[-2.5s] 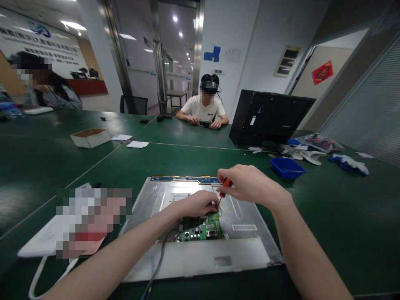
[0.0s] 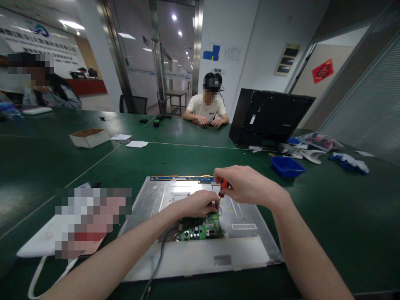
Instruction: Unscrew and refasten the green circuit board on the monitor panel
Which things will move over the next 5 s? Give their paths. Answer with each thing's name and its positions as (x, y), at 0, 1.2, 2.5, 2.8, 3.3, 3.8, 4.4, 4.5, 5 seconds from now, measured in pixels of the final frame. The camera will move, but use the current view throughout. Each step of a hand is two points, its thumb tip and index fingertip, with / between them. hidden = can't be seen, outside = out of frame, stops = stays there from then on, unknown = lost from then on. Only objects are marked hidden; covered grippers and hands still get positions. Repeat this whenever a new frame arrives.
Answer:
orange and black screwdriver: (222, 193) (230, 185) (272, 203) (271, 212) (265, 210) (264, 212) (254, 211) (253, 210) (254, 208)
left hand: (215, 211)/(218, 211) (216, 201)/(219, 201) (219, 231)/(221, 234) (221, 234)/(224, 237) (224, 232)/(223, 235) (222, 237)/(224, 237) (219, 237)/(222, 240) (222, 235)/(223, 238) (222, 235)/(224, 239)
right hand: (226, 188)/(220, 185) (231, 182)/(230, 177) (275, 202)/(277, 201) (276, 212)/(276, 210) (270, 210)/(270, 208) (267, 212)/(271, 209) (255, 211)/(259, 209) (255, 210)/(258, 208) (256, 209)/(263, 200)

